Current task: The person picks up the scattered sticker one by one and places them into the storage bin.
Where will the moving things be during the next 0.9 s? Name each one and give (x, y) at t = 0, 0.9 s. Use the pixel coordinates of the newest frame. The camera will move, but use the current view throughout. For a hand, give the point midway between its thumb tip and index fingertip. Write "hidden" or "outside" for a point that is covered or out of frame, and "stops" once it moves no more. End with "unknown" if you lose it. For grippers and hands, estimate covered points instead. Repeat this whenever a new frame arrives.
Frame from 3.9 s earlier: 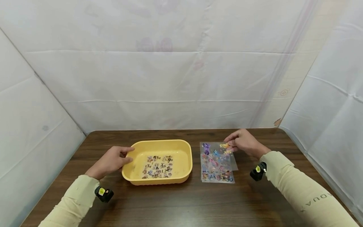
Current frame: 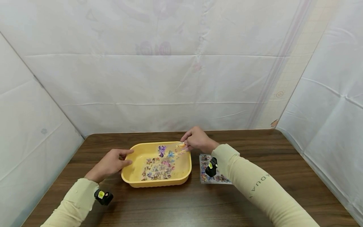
clear sticker sheet with purple, blue and yellow figures: (171, 158) (159, 161)
right hand: (178, 143) (167, 146)

